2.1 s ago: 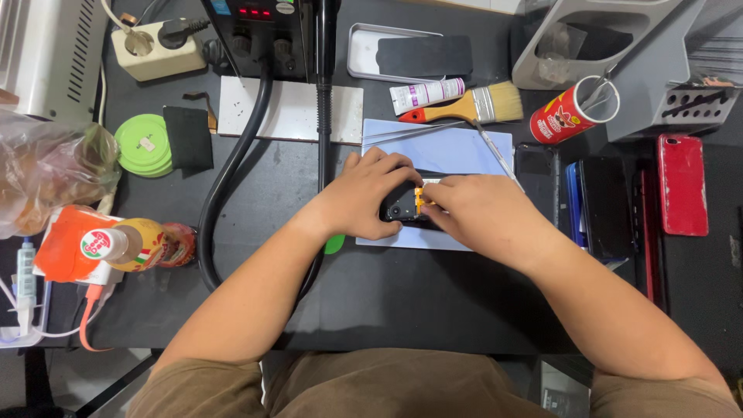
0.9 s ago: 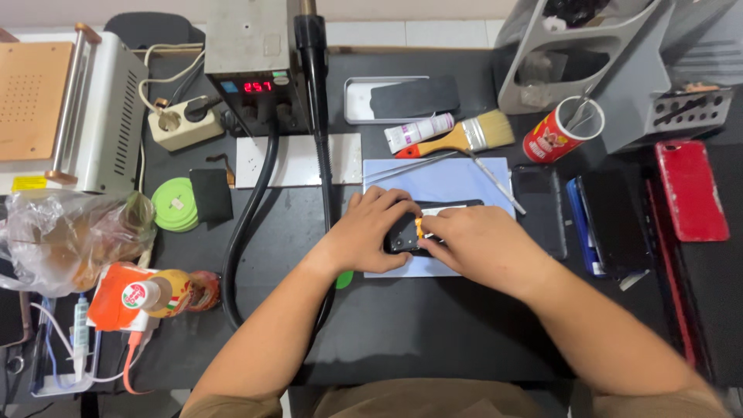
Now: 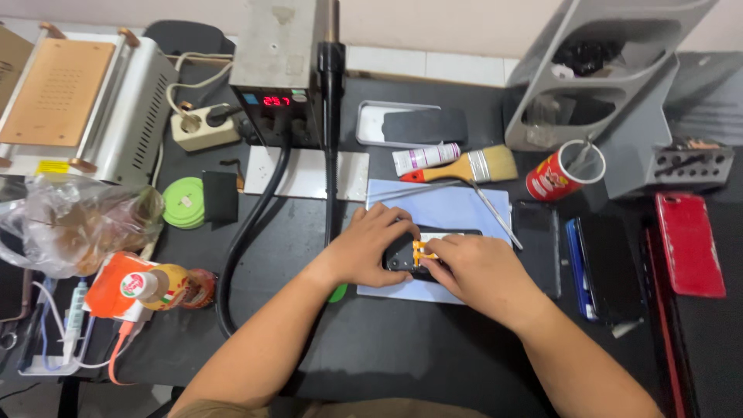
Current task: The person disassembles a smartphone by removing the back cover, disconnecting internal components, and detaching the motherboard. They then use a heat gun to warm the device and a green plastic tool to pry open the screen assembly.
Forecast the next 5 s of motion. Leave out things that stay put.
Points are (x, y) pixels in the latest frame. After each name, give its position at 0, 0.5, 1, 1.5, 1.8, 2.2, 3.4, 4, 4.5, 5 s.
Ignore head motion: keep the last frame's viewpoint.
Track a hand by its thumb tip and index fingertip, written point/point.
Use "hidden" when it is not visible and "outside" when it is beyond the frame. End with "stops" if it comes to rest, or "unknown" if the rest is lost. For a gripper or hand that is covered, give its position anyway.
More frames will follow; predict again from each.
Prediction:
small black screwdriver with red cap: hidden hidden hidden (437, 255) (453, 238) (456, 229) (438, 252) (440, 255) (440, 257) (458, 246)
left hand: (404, 282)/(414, 240) (407, 280)/(416, 237) (406, 280)/(416, 237) (408, 275)/(412, 253) (413, 264)/(412, 248) (411, 243)/(413, 236) (402, 226)/(403, 223) (402, 234)/(404, 225) (404, 237)/(406, 225) (406, 268)/(413, 255)
right hand: (424, 265)/(429, 253) (425, 271)/(427, 253) (431, 273)/(424, 255) (442, 264)/(441, 255) (449, 247)/(447, 239) (455, 236)/(453, 226) (447, 262)/(441, 251) (447, 261)/(442, 252) (446, 262)/(441, 255) (466, 256)/(458, 245)

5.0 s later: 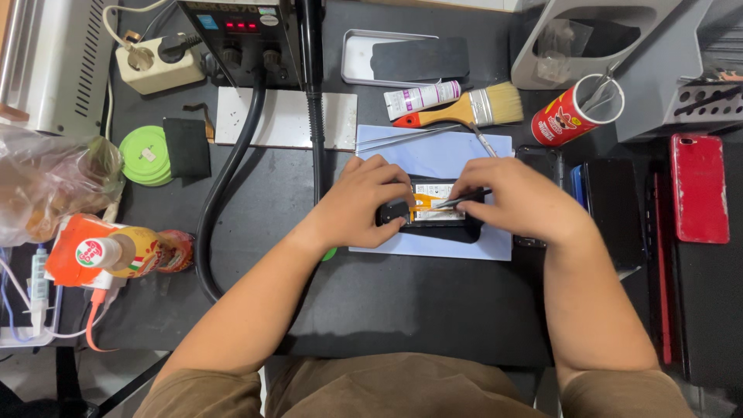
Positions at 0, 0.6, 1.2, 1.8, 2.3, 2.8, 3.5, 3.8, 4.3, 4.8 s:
small black screwdriver with red cap: (456, 201) (454, 202) (459, 201) (443, 197) (429, 190) (425, 198) hidden hidden hidden hidden
left hand: (399, 225)/(406, 211) (402, 231)/(406, 214) (408, 222)/(403, 214) (394, 238)/(403, 175) (385, 235)/(394, 159) (381, 235)/(391, 158) (382, 235)/(390, 159) (381, 234)/(388, 160) (380, 234)/(387, 164) (379, 235)/(386, 175)
right hand: (464, 211)/(456, 199) (460, 213)/(453, 201) (463, 210)/(458, 197) (448, 202)/(445, 192) (422, 193)/(431, 187) (413, 208)/(426, 195) (408, 208)/(415, 202) (399, 209)/(416, 200) (409, 213)/(393, 192) (407, 216)/(391, 199)

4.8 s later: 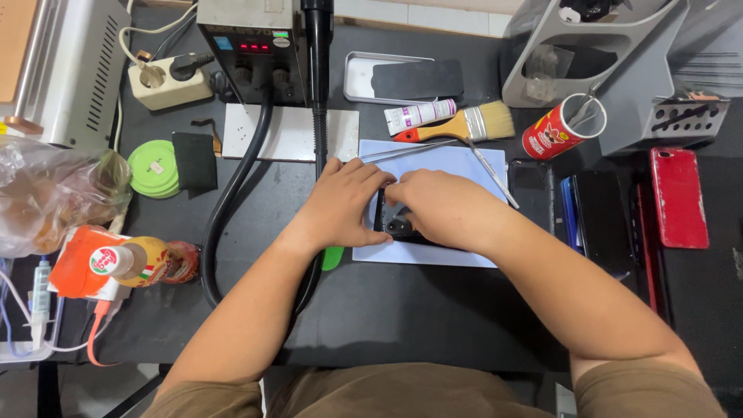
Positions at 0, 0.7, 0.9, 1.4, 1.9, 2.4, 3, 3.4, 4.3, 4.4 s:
small black screwdriver with red cap: hidden hidden hidden (447, 201) (454, 201) (440, 200) (417, 200) (406, 196) hidden hidden
left hand: (384, 242)/(391, 184) (394, 242)/(389, 187) (396, 239)/(386, 195) (393, 220)/(388, 212) (398, 217)/(394, 207) (406, 207)/(400, 198) (392, 246)/(386, 190) (389, 245)/(382, 190) (386, 245)/(384, 182) (388, 244)/(387, 181)
right hand: (413, 223)/(396, 206) (407, 219)/(401, 198) (416, 223)/(397, 199) (448, 213)/(440, 199) (452, 210)/(448, 196) (435, 207)/(430, 196) (409, 211)/(416, 198) (400, 207)/(409, 197) (389, 199)/(400, 193) (397, 196)/(399, 194)

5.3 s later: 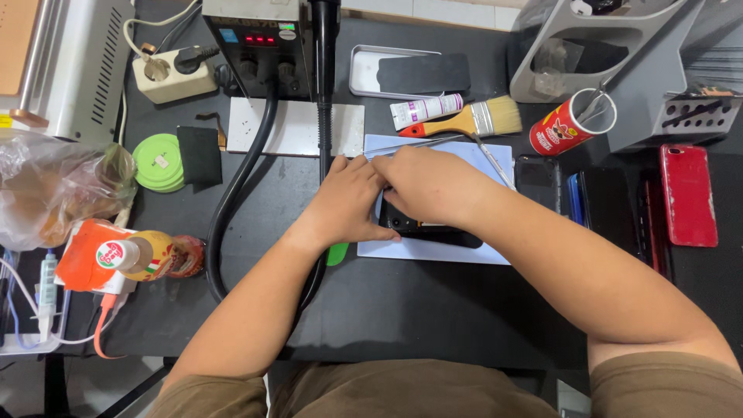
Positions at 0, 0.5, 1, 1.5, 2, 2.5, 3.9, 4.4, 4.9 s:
small black screwdriver with red cap: hidden (399, 186) (447, 190) (457, 192) (454, 192) (453, 194) hidden hidden hidden
left hand: (393, 242)/(392, 180) (384, 212)/(383, 192) (385, 204)/(381, 198) (384, 203)/(379, 195) (382, 202)/(378, 196) (396, 204)/(394, 197) (383, 236)/(395, 195) stops
right hand: (394, 197)/(389, 177) (406, 196)/(399, 187) (434, 197)/(432, 185) (443, 201)/(438, 192) (441, 199)/(441, 189) (436, 199)/(433, 189) (402, 231)/(417, 227) (420, 233)/(416, 229) (416, 232)/(406, 228)

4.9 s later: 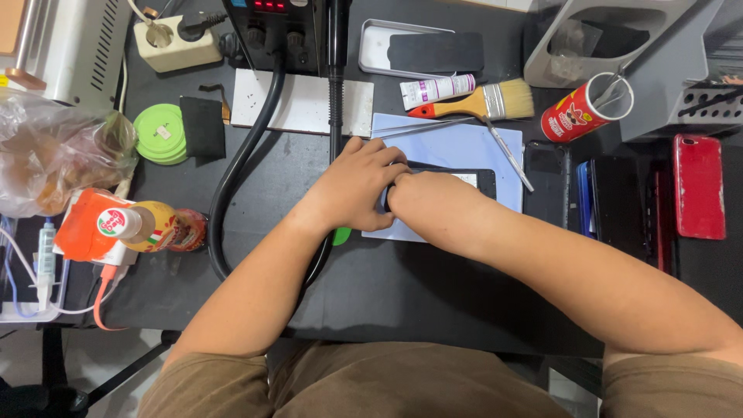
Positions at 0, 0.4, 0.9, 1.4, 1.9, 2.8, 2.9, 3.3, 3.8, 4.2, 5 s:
small black screwdriver with red cap: hidden hidden hidden hidden hidden (488, 199) (490, 199) (485, 195) (477, 193) (474, 169) (477, 142)
left hand: (388, 216)/(405, 177) (387, 219)/(404, 175) (389, 220)/(405, 182) (386, 220)/(401, 179) (387, 220)/(400, 179) (391, 209)/(388, 209) (390, 211)/(389, 209) (409, 206)/(402, 200) (419, 195)/(416, 186) (419, 189)/(422, 168) (397, 163)/(400, 159)
right hand: (425, 213)/(416, 209) (407, 218)/(414, 210) (416, 215)/(395, 206) (410, 223)/(400, 202) (418, 216)/(399, 206) (468, 210)/(460, 195) (466, 209)/(458, 194) (463, 204)/(455, 190) (459, 201)/(453, 188) (466, 183)/(463, 166) (459, 202)/(462, 156)

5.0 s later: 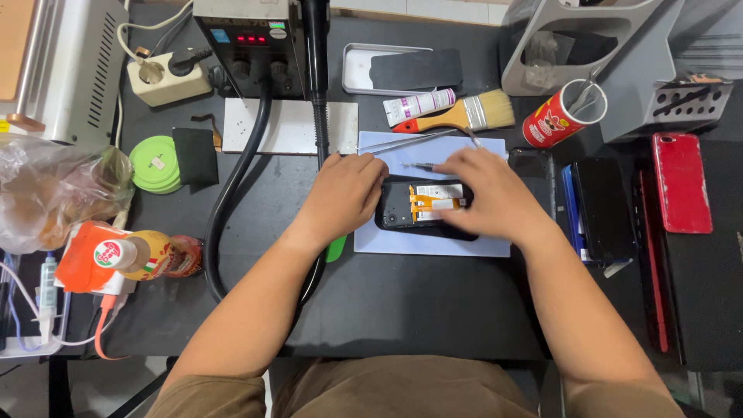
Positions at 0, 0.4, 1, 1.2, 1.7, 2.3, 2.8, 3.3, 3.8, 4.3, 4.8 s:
opened black smartphone with orange flex cable: (427, 204) (427, 206) (430, 192) (418, 156) (371, 172) (375, 175) (380, 179) (392, 170) (403, 183) (397, 177) (403, 178)
long flat metal pry tool: (407, 140) (407, 140) (407, 140) (407, 140) (407, 142) (437, 130) (465, 119) (485, 146) (514, 140) (510, 166) (506, 187)
left hand: (378, 183)/(381, 178) (380, 182)/(383, 178) (393, 174)/(371, 129) (398, 168)/(378, 130) (374, 159)/(369, 146) (379, 162)/(375, 145) (388, 169)/(382, 143) (403, 159)/(395, 141) (422, 186)/(414, 150) (415, 177)/(405, 146) (422, 179)/(407, 142)
right hand: (441, 216)/(440, 172) (452, 231)/(441, 174) (442, 227)/(449, 169) (411, 203)/(440, 149) (411, 155)/(414, 140) (407, 151)/(406, 139) (452, 112)/(451, 97) (477, 146)/(477, 125) (483, 135)/(492, 121) (479, 157)/(481, 146) (471, 166)/(473, 156)

